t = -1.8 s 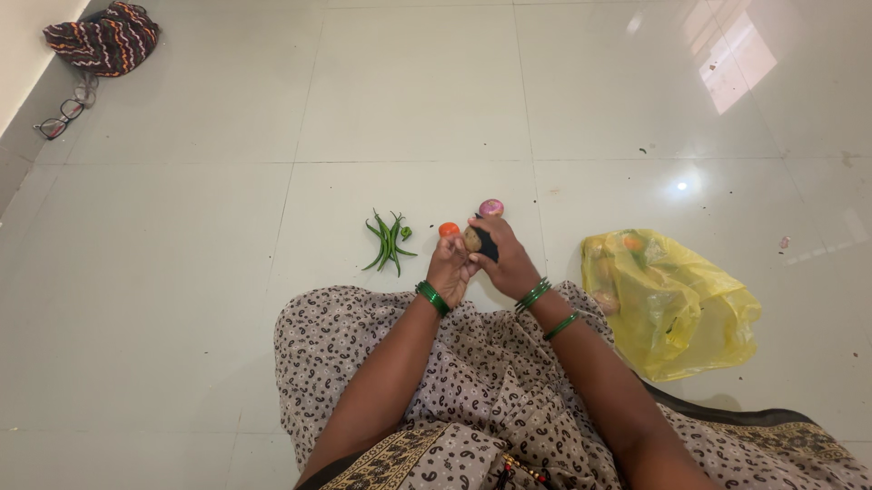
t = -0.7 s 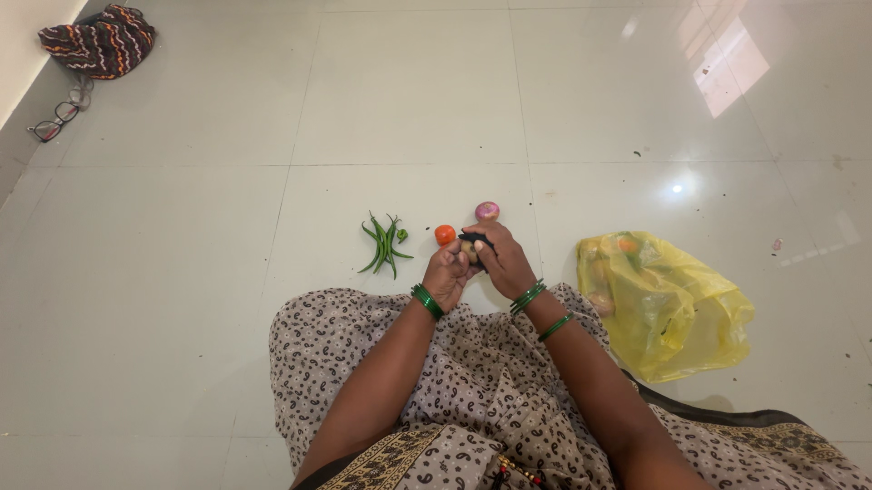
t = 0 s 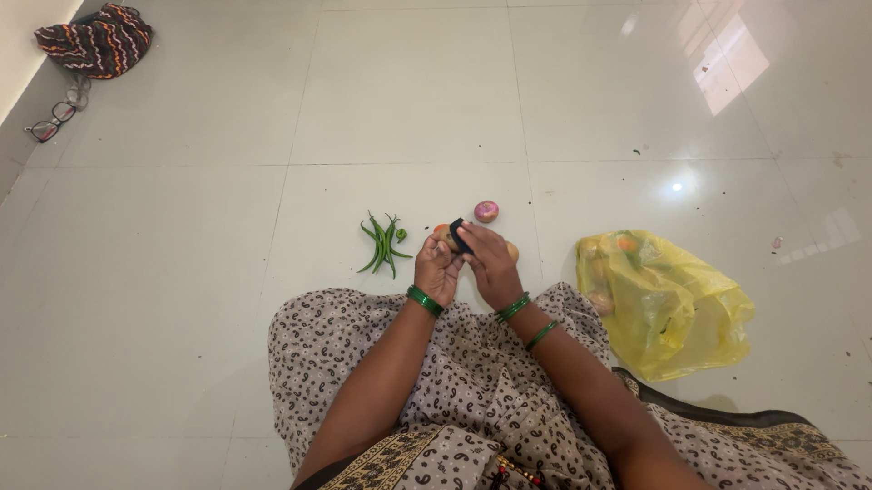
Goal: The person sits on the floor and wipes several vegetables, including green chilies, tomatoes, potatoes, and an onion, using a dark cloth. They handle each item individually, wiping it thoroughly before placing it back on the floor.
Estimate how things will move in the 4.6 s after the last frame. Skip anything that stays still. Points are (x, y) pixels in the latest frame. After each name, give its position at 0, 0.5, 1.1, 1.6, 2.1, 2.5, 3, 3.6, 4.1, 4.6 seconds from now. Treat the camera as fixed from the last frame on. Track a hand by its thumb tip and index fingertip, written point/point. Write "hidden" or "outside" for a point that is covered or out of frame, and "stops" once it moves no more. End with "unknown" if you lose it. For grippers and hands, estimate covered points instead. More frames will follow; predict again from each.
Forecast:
brown potato: (451, 241) (457, 240) (469, 255) (476, 266) (469, 250) (467, 254) (459, 253) (461, 245) stops
dark cloth: (459, 234) (465, 235) (476, 246) (467, 251) (483, 245) (471, 246) (460, 241) (477, 242) (467, 242) (480, 247)
left hand: (447, 237)/(450, 228) (455, 239)/(459, 222) (459, 246)/(465, 239) (471, 257)/(473, 245) (464, 252)/(459, 233) (463, 245)/(468, 247) (465, 247)/(470, 239) (454, 242)/(461, 233) stops
right hand: (465, 255)/(461, 230) (473, 247)/(466, 227) (479, 246)/(466, 233) (475, 257)/(461, 247) (481, 238)/(469, 225) (472, 260)/(463, 228) (468, 249)/(459, 232) (474, 246)/(469, 225) (468, 255)/(466, 229) (478, 246)/(470, 226)

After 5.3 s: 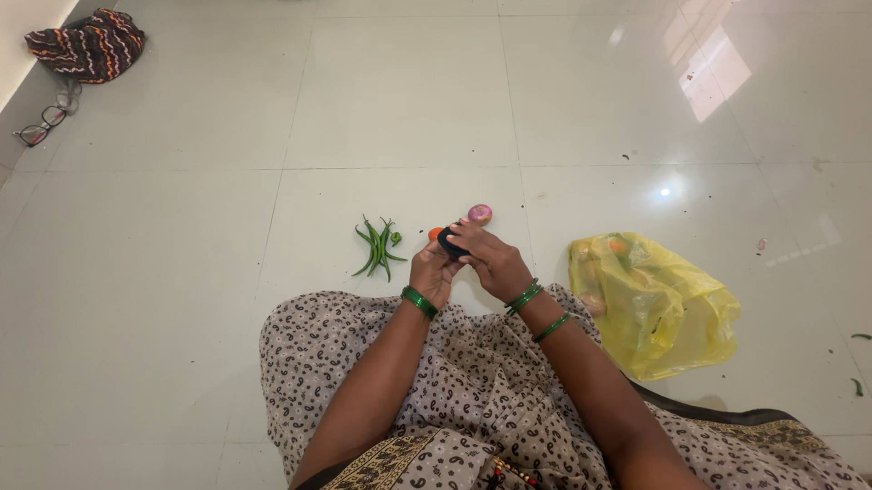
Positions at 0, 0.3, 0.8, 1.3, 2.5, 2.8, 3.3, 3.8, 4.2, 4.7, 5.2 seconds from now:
brown potato: (448, 250) (451, 249) (445, 230) (443, 227) (539, 257) (533, 250) (532, 248) (542, 247) (536, 245) (528, 249) (528, 249)
dark cloth: (452, 242) (460, 241) (463, 242) (477, 247) (537, 291) (530, 283) (527, 281) (530, 279) (529, 278) (530, 280) (663, 230)
left hand: (447, 241)/(457, 235) (452, 243)/(459, 231) (450, 238)/(440, 225) (451, 234)/(433, 227) (467, 243)/(457, 232) (455, 243)/(445, 232) (435, 241)/(427, 236) (436, 243)/(429, 237) (439, 243)/(433, 238) (440, 245)/(435, 240) (469, 272)/(459, 263)
right hand: (461, 256)/(449, 234) (459, 247)/(455, 224) (459, 245)/(467, 223) (483, 247)/(470, 228) (533, 273)/(544, 243) (532, 265)/(542, 237) (525, 266)/(540, 237) (532, 265)/(552, 239) (531, 263)/(548, 244) (532, 264)/(547, 238) (644, 196)/(641, 198)

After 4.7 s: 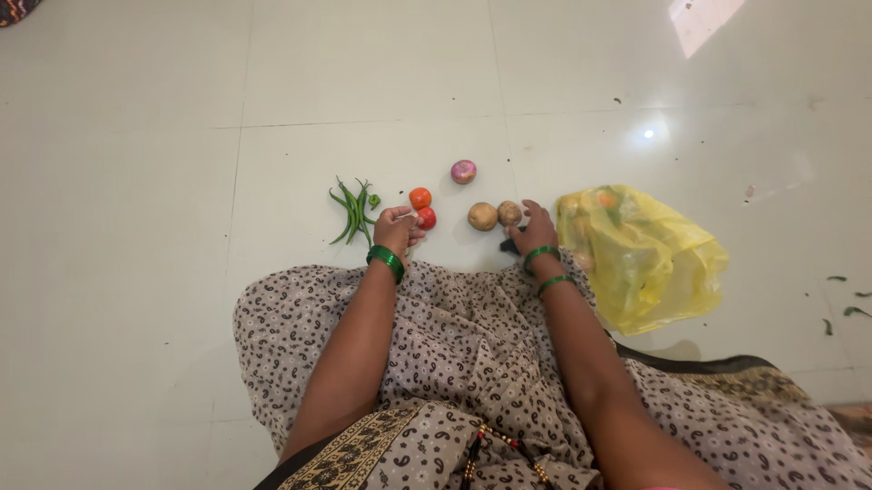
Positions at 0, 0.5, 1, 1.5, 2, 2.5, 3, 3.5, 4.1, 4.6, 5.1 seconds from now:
dark cloth: (510, 245) (642, 189) (656, 300) hidden hidden hidden hidden (645, 285) (677, 215) (487, 246) (492, 223)
small bunch of green chilies: hidden hidden hidden hidden hidden hidden hidden hidden (646, 156) (455, 202) (454, 202)
yellow plastic bag: (640, 257) (640, 257) (635, 248) (633, 246) (627, 239) (634, 243) (633, 247) (628, 247) (634, 253) stops
left hand: (414, 215)/(409, 209) (445, 241)/(435, 233) (504, 270)/(488, 254) (454, 300)/(445, 294) (446, 294)/(445, 295) (462, 264)/(463, 262) (462, 262)/(463, 259) (463, 259)/(462, 256) (478, 239)/(474, 231) (456, 201)/(464, 200) (450, 203)/(463, 208)
right hand: (510, 229)/(525, 201) (623, 153)/(620, 155) (648, 273)/(647, 261) (608, 254)/(612, 243) (605, 261)/(613, 249) (597, 266)/(608, 255) (583, 260)/(595, 246) (638, 263)/(657, 249) (659, 178)/(657, 170) (468, 221)/(469, 213) (480, 193)/(490, 192)

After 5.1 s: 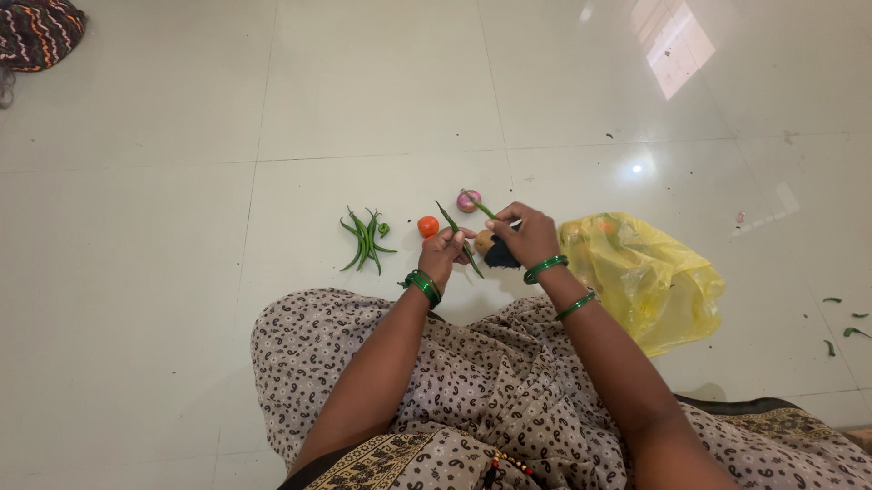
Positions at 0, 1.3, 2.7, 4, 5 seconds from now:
dark cloth: (501, 252) (490, 224) (495, 219) (502, 214) (479, 236)
small bunch of green chilies: (465, 231) (456, 232) (483, 239) (483, 235) (479, 219)
left hand: (460, 232)/(473, 237) (454, 242)/(458, 227) (475, 252)/(477, 269) (475, 253)/(476, 272) (466, 247)/(469, 258)
right hand: (489, 223)/(498, 222) (499, 224)/(500, 220) (486, 224)/(498, 207) (494, 216)/(504, 202) (481, 229)/(481, 215)

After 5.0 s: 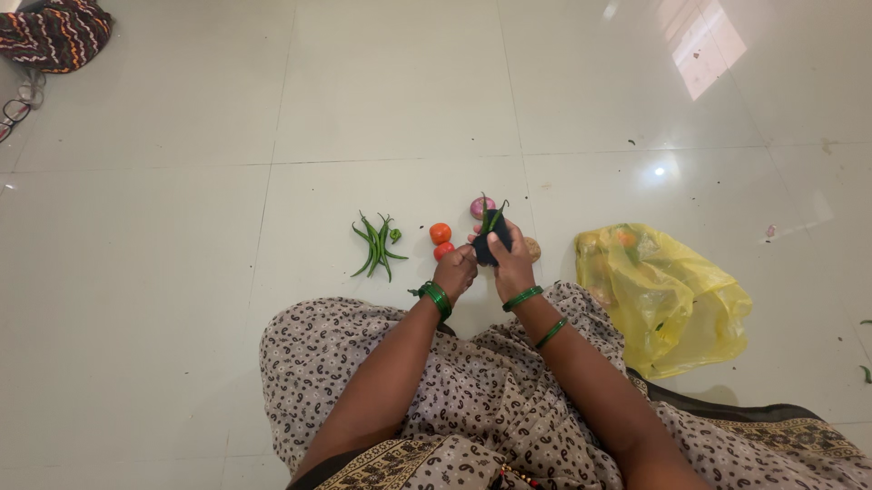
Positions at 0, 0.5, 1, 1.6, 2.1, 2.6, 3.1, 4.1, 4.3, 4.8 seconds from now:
dark cloth: (490, 241) (497, 236) (488, 240) (504, 230) (503, 231) (488, 247) (515, 226) (497, 239) (497, 241) (527, 221)
small bunch of green chilies: (490, 223) (495, 228) (483, 227) (496, 230) (498, 229) (487, 231) (499, 250) (495, 228) (494, 227) (503, 250)
left hand: (477, 251)/(480, 262) (479, 254)/(484, 266) (472, 264)/(478, 270) (481, 264)/(481, 278) (484, 263)/(485, 277) (477, 272)/(480, 279) (488, 266)/(487, 280) (484, 264)/(485, 278) (484, 262)/(486, 276) (491, 264)/(491, 280)
right hand: (493, 234)/(493, 220) (488, 237)/(497, 217) (477, 246)/(488, 223) (493, 237)/(507, 214) (493, 237)/(506, 215) (478, 250)/(488, 231) (504, 230)/(518, 211) (487, 245)/(495, 230) (486, 246)/(494, 230) (516, 223)/(528, 208)

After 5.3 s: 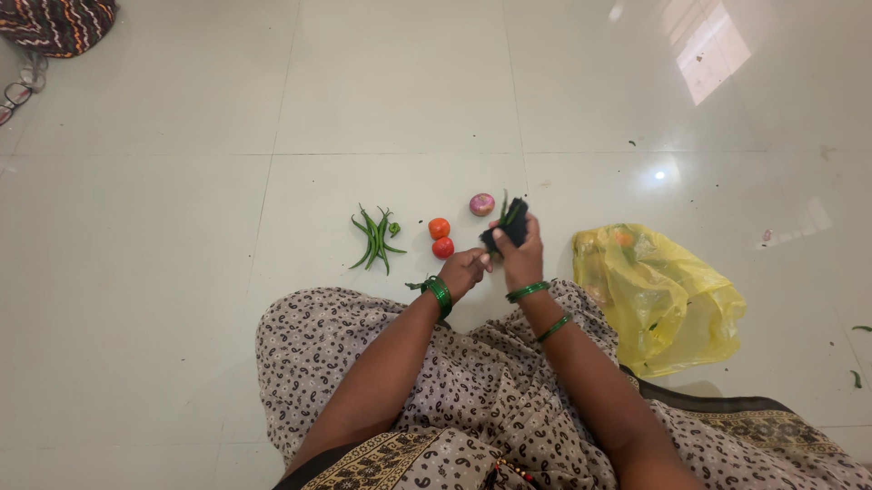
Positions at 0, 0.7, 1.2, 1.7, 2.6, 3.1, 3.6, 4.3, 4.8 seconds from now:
dark cloth: (510, 227) (497, 237) (521, 220) (516, 222) (527, 218) (550, 203) (501, 236) (512, 293) (511, 289)
small bunch of green chilies: (504, 222) (495, 222) (502, 246) (504, 232) (503, 244) (516, 236) (499, 212) (378, 224) (380, 224)
left hand: (487, 256)/(487, 272) (484, 259)/(485, 273) (491, 260)/(489, 276) (490, 256)/(489, 272) (491, 256)/(491, 273) (500, 253)/(497, 271) (480, 250)/(484, 261) (379, 245)/(383, 248) (381, 247)/(382, 251)
right hand: (498, 233)/(511, 214) (484, 245)/(493, 223) (508, 224)/(518, 209) (503, 228)/(514, 206) (515, 221)/(528, 197) (538, 206)/(555, 184) (490, 240)/(500, 222) (514, 303)/(514, 289) (513, 300)/(514, 289)

